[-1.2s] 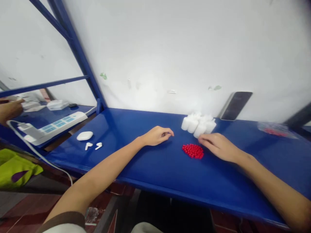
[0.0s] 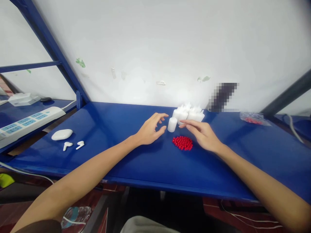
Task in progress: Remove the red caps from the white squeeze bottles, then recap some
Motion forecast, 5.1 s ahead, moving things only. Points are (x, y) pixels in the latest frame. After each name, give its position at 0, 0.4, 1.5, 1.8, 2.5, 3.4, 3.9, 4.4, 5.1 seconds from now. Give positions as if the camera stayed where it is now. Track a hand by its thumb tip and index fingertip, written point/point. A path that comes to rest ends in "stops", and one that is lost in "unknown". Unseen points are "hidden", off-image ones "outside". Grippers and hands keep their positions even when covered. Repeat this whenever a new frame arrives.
white squeeze bottle with nozzle: (173, 122) (173, 123) (163, 125) (163, 125) (164, 126) (164, 127) (164, 127) (166, 129) (162, 127)
small red cap: hidden hidden hidden hidden hidden hidden (186, 135) (183, 126) (168, 125)
left hand: (165, 128)/(169, 118) (174, 128)/(177, 119) (163, 124)/(166, 126) (164, 124)/(168, 127) (162, 127)/(168, 129) (163, 127)/(168, 130) (163, 127)/(168, 130) (171, 130)/(169, 133) (170, 125)/(165, 135)
right hand: (187, 125)/(180, 122) (192, 126)/(188, 126) (193, 144)/(184, 137) (192, 141)/(184, 136) (189, 139)/(183, 137) (186, 138)/(182, 139) (186, 137)/(183, 137) (184, 128)/(181, 128) (166, 128)/(164, 129)

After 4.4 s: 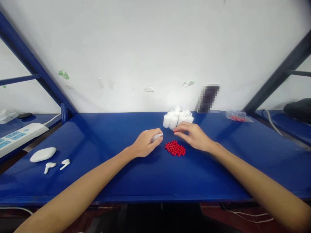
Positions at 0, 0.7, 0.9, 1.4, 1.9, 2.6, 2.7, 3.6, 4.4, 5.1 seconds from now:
white squeeze bottle with nozzle: (157, 137) (153, 135) (152, 135) (150, 133) (149, 132) (148, 131) (148, 131) hidden (148, 129) (145, 129)
small red cap: (174, 132) (158, 132) (156, 132) (153, 130) (151, 128) (148, 127) (148, 127) hidden (151, 123) hidden
left hand: (163, 137)/(161, 140) (161, 133)/(157, 143) (160, 131)/(155, 143) (155, 127)/(153, 138) (141, 121)/(144, 131) (153, 132)/(151, 144) (155, 134)/(151, 144) (156, 136)/(156, 139) (139, 119)/(144, 124) (150, 131)/(152, 130)
right hand: (175, 134)/(173, 134) (157, 136)/(155, 137) (156, 135)/(153, 137) (152, 132)/(150, 133) (151, 130)/(149, 131) (154, 137)/(152, 136) (155, 138)/(151, 137) (154, 139)/(150, 139) (153, 127)/(149, 122) (149, 136)/(144, 130)

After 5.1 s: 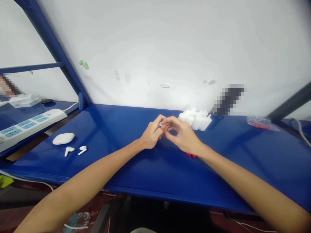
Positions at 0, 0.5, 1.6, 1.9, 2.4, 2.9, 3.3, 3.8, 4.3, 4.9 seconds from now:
white squeeze bottle with nozzle: (161, 124) (164, 125) (164, 121) (164, 121) (165, 116) (166, 120) stops
white squeeze bottle with nozzle: hidden hidden hidden hidden (154, 125) (159, 128) (164, 131) (170, 135) (172, 132) (161, 110)
small red cap: hidden hidden hidden hidden hidden hidden hidden (185, 129) (174, 126) (161, 104)
left hand: (166, 128)/(167, 127) (164, 133)/(168, 130) (163, 122)/(160, 138) (169, 133)/(169, 136) (154, 117)/(156, 114) (159, 120)/(160, 135) (171, 135)/(170, 141) (175, 140)/(174, 137) (177, 132)/(178, 136) (166, 113)/(165, 108)
right hand: (165, 132)/(160, 126) (164, 136)/(160, 130) (166, 131)/(164, 127) (167, 136)/(162, 129) (166, 114)/(168, 116) (179, 129)/(175, 128) (193, 144)/(190, 142) (186, 130)/(184, 131) (177, 137)/(174, 127) (202, 117)/(203, 120)

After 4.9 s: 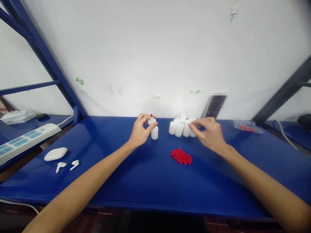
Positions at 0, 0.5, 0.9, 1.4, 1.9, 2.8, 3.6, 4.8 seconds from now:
white squeeze bottle with nozzle: (193, 129) (196, 129) (195, 130) (155, 138) (153, 138) (156, 139) (159, 144) (158, 144)
white squeeze bottle with nozzle: (192, 134) (194, 134) (194, 136) (156, 144) (154, 145) hidden hidden hidden
left hand: (156, 124)/(156, 119) (154, 125)/(154, 120) (148, 125)/(151, 126) (157, 135)/(158, 132) (162, 141)/(162, 141) (162, 142)/(162, 142) (162, 139)/(162, 146) (160, 135)/(160, 148)
right hand: (189, 126)/(191, 128) (201, 125)/(200, 124) (196, 128)/(196, 126) (174, 136)/(170, 133) (182, 150)/(175, 149) (182, 149)/(174, 148) (178, 150)/(174, 151) (179, 148)/(175, 147)

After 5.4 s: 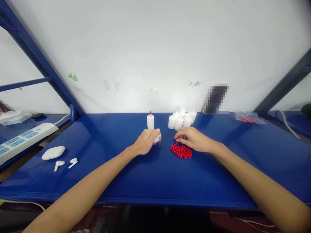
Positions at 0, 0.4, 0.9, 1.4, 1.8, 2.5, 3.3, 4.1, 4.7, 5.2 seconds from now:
white squeeze bottle with nozzle: (157, 138) (159, 139) (158, 134) (158, 131) (156, 131) (155, 128) (154, 128) (157, 127) (154, 128) (158, 127)
small red cap: (175, 138) (166, 133) (163, 129) (160, 127) (157, 126) (159, 122) (156, 122) (157, 122) (158, 122) (159, 121)
left hand: (159, 129)/(159, 143) (162, 129)/(161, 144) (162, 133)/(158, 144) (153, 132)/(156, 138) (156, 127)/(156, 142) (148, 126)/(153, 130) (152, 125)/(154, 139) (158, 137)/(158, 138) (155, 128)/(158, 127) (153, 130)/(152, 139)
right hand: (176, 140)/(174, 141) (168, 134)/(165, 134) (157, 138)/(155, 139) (161, 127)/(159, 129) (158, 131)/(156, 126) (157, 125)/(157, 123) (154, 134)/(153, 130) (156, 141)/(151, 135) (152, 136)/(152, 134) (160, 121)/(156, 120)

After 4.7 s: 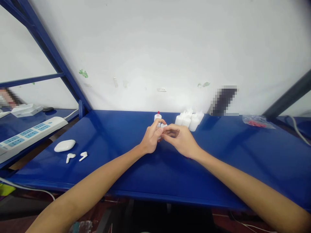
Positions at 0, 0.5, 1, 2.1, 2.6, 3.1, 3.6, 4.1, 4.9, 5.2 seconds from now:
white squeeze bottle with nozzle: hidden hidden hidden hidden (166, 138) (167, 139) (172, 140) (170, 136) (167, 132) (173, 137)
small red cap: hidden hidden hidden hidden hidden hidden (177, 134) (175, 143) hidden hidden
left hand: (164, 127)/(166, 126) (161, 129)/(159, 137) (163, 132)/(167, 128) (163, 147)/(169, 145) (170, 144)/(173, 138) (174, 147)/(172, 136) (180, 148)/(177, 139) (177, 141)/(172, 123) (167, 129)/(169, 131) (174, 144)/(177, 142)
right hand: (161, 134)/(160, 133) (167, 121)/(163, 119) (163, 137)/(153, 127) (166, 116)/(165, 114) (184, 140)/(183, 143) (183, 138)/(182, 139) (179, 134)/(176, 136) (181, 136)/(174, 129) (177, 143)/(173, 143) (181, 137)/(178, 132)

